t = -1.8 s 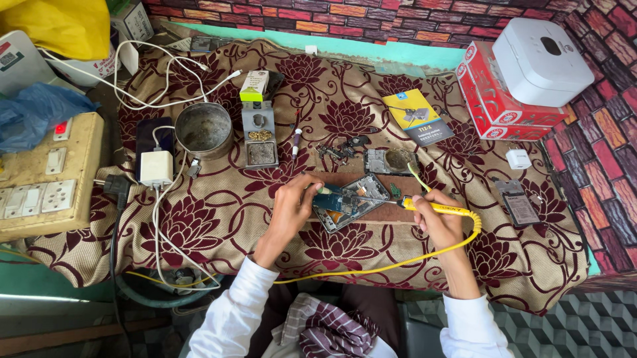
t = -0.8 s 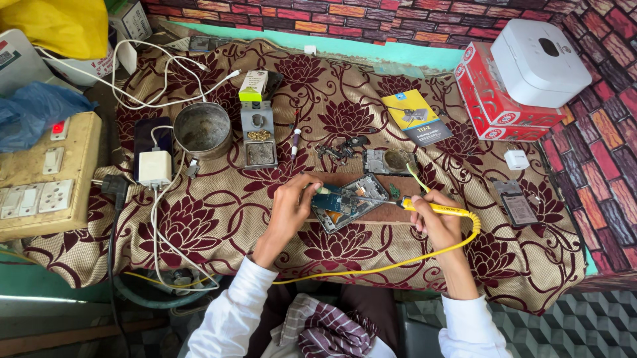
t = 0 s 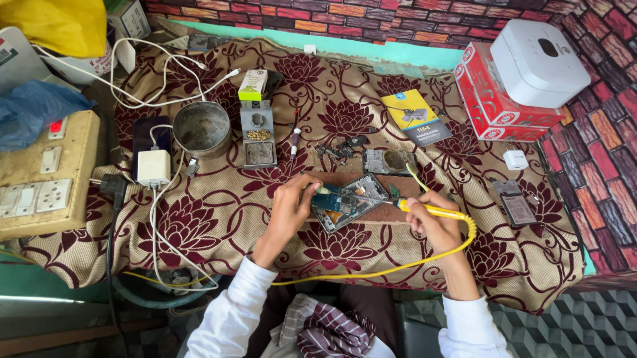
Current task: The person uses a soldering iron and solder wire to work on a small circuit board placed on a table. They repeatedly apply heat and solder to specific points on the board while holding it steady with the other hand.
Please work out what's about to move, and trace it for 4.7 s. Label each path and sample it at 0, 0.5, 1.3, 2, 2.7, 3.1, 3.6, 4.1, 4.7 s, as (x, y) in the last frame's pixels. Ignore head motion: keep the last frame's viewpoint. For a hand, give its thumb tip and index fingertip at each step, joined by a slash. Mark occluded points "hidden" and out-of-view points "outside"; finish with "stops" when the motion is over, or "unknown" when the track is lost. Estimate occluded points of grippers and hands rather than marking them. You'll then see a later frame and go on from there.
small white-handled screwdriver: (320, 189) (323, 190) (324, 189) (313, 169) (313, 182) (324, 192) stops
left hand: (316, 185)/(318, 182) (321, 187)/(323, 185) (322, 188)/(324, 185) (311, 165)/(313, 166) (310, 178)/(313, 177) (324, 188)/(324, 188) (322, 188)/(322, 188) stops

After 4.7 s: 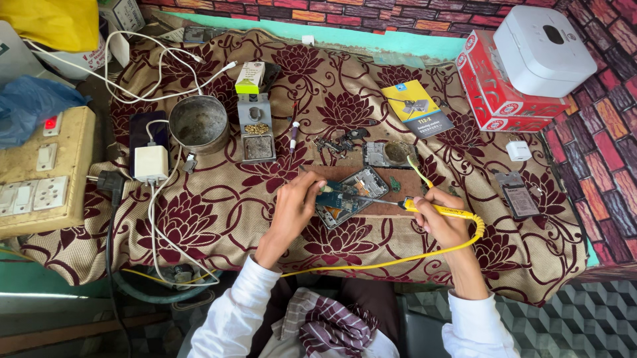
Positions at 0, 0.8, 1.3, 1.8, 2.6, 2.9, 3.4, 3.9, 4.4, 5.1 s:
small white-handled screwdriver: (322, 186) (305, 182) (301, 181) (313, 192) stops
left hand: (321, 182)/(318, 183) (310, 179)/(309, 173) (316, 186)/(319, 180) (312, 208)/(330, 191) stops
right hand: (417, 200)/(423, 215) (416, 203)/(425, 217) (416, 205)/(424, 218) (416, 206)/(423, 218) (416, 210)/(423, 221) (415, 210)/(424, 221) (412, 214)/(419, 222) (416, 207)/(423, 222) stops

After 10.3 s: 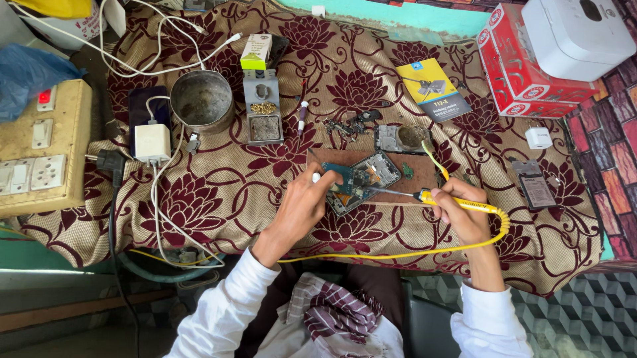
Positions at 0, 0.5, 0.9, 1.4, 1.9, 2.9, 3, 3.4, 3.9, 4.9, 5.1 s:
yellow soldering iron: (434, 199) (432, 200) (432, 201) (427, 204) (421, 209) stops
right hand: (436, 193)/(439, 205) (431, 194)/(437, 207) (433, 195)/(438, 207) (427, 201)/(433, 211) (420, 204)/(430, 213) stops

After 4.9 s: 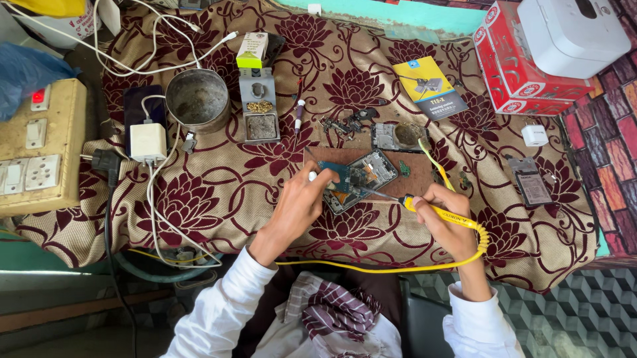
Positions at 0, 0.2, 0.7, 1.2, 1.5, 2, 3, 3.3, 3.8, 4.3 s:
yellow soldering iron: (418, 207) (418, 207) (420, 207) (425, 206) (425, 204) (422, 206) (427, 203) stops
right hand: (418, 202)/(426, 214) (418, 202)/(426, 213) (419, 201)/(428, 213) (424, 201)/(431, 212) (426, 200)/(433, 212) (423, 203)/(431, 214) (426, 198)/(431, 211) (433, 192)/(435, 210) (428, 195)/(433, 209) (424, 201)/(427, 207)

